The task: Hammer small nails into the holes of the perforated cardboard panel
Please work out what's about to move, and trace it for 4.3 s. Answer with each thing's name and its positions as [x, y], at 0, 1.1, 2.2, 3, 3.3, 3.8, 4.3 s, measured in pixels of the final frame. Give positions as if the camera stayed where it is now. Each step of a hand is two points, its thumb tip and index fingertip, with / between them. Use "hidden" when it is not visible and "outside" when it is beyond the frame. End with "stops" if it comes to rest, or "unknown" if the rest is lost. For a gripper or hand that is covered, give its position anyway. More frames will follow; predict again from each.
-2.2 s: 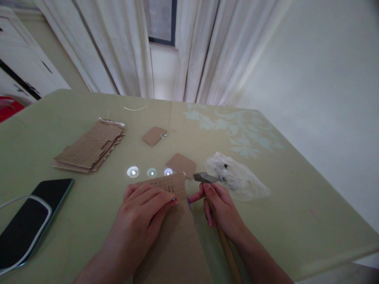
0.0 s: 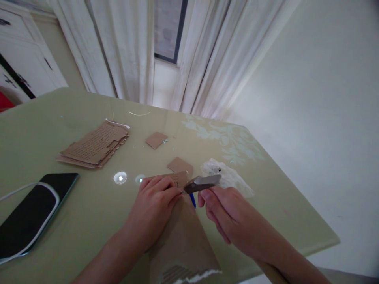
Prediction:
wooden-handled hammer: [213, 195] [211, 191] [205, 209] [205, 205] [207, 208] [206, 202] [206, 202]
perforated cardboard panel with torn edge: [179, 230] [179, 230] [174, 220] [178, 220] [179, 219] [182, 219] [182, 220]
small steel nail: [181, 194] [179, 194] [180, 198] [183, 201] [185, 202] [183, 197] [183, 198]
small bunch of steel nails: hidden hidden [161, 200] [163, 204] [166, 206] [167, 200] hidden
left hand: [177, 193]/[179, 199] [185, 202]/[180, 174] [164, 167]/[164, 170] [151, 160]/[158, 172] [151, 162]/[161, 174] [175, 184]/[169, 171] [167, 198]/[168, 172]
right hand: [200, 187]/[200, 210] [194, 186]/[196, 207] [191, 175]/[189, 187] [186, 188]/[190, 188] [190, 183]/[190, 195] [186, 189]/[188, 186] [185, 192]/[184, 183]

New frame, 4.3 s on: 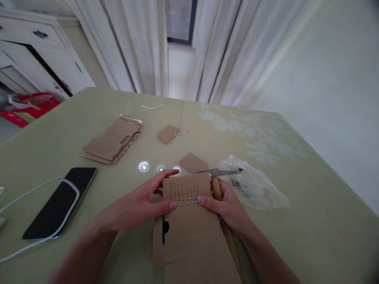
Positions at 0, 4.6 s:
perforated cardboard panel with torn edge: [192, 229] [190, 238]
left hand: [176, 202]/[179, 171] [189, 149]/[188, 153]
right hand: [196, 198]/[197, 184] [206, 181]/[202, 176]

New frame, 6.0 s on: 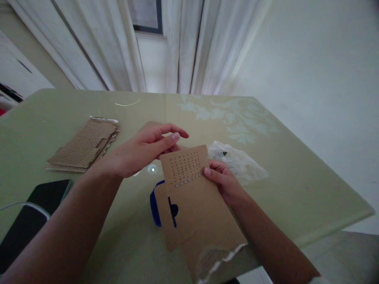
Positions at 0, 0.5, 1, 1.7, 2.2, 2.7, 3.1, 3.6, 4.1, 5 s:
perforated cardboard panel with torn edge: [197, 210] [204, 189] [207, 194] [203, 189] [203, 187] [204, 186] [205, 186] [212, 195] [206, 195] [202, 194]
small bunch of steel nails: [179, 185] [199, 159] [206, 165] [203, 159] [166, 156] [140, 154] [141, 153] stops
small bunch of steel nails: [187, 181] hidden hidden hidden hidden hidden hidden hidden [205, 163] [202, 158]
left hand: [184, 137]/[187, 140] [191, 160]/[200, 165] [194, 165]/[200, 172] [200, 162]/[199, 160] [227, 207]/[242, 209] [151, 148]/[141, 152] [148, 149]/[141, 148] [196, 164]/[202, 171] [198, 159]/[193, 173] [200, 161]/[196, 165]
right hand: [203, 170]/[196, 169] [212, 164]/[201, 156] [211, 164]/[202, 158] [208, 160]/[203, 160] unknown

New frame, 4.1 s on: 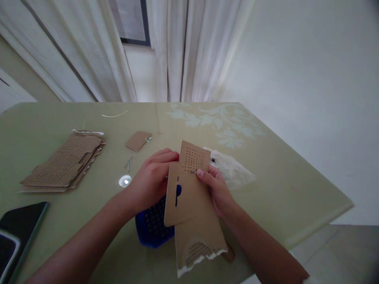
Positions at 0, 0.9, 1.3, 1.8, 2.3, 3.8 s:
perforated cardboard panel with torn edge: [193, 205] [189, 204] [188, 202] [190, 207] [192, 194] [189, 210]
small bunch of steel nails: [189, 172] [186, 168] [187, 170] [196, 178] [125, 162] [128, 163]
left hand: [183, 169]/[179, 184] [185, 170]/[182, 175] [189, 172]/[185, 170] [194, 180]/[202, 186] [131, 154]/[121, 162] [181, 177]/[178, 187]

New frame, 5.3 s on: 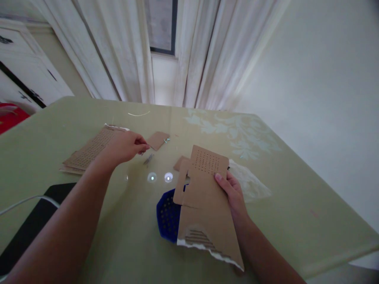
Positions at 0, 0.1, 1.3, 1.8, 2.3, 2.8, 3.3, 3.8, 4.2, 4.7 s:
perforated cardboard panel with torn edge: [206, 205] [206, 203] [204, 213] [200, 198] [200, 231] [203, 206] [194, 212] [197, 214] [187, 221] [187, 221]
small steel nail: hidden hidden [221, 182] [217, 175] [232, 196] [141, 155] hidden hidden hidden hidden
small bunch of steel nails: [144, 151] [145, 156] stops
right hand: [215, 174]/[212, 168] [215, 173]/[211, 167] [217, 183]/[213, 168] [217, 177]/[217, 165] [212, 186]/[215, 172] [211, 175]/[207, 166] [201, 180]/[192, 179] [202, 182]/[191, 180] [194, 191]/[190, 193] [197, 187]/[191, 193]

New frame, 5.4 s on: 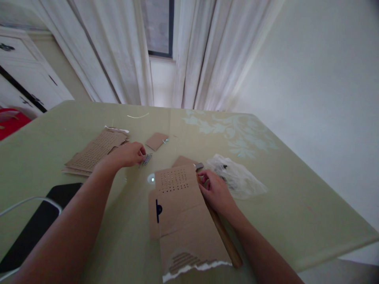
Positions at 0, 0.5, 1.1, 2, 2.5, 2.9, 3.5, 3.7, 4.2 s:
wooden-handled hammer: [214, 216] [214, 216] [214, 216] [214, 216] [214, 216] [216, 217] [220, 196] [207, 178] [188, 180]
small steel nail: [143, 156] [151, 160] [160, 191] [165, 193] [164, 193] [162, 192] [166, 192] stops
left hand: [143, 160]/[144, 158] [150, 156]/[150, 156] [156, 185]/[160, 189] [159, 189]/[165, 192] [163, 190]/[165, 194] [162, 188]/[164, 194] [163, 190]/[165, 195] stops
right hand: [197, 184]/[197, 178] [196, 186]/[196, 180] [198, 186]/[197, 181] [198, 187]/[198, 183] [198, 188]/[199, 184] [198, 187]/[199, 185] [210, 172]/[208, 174] [206, 181]/[202, 180] [193, 183]/[185, 179]

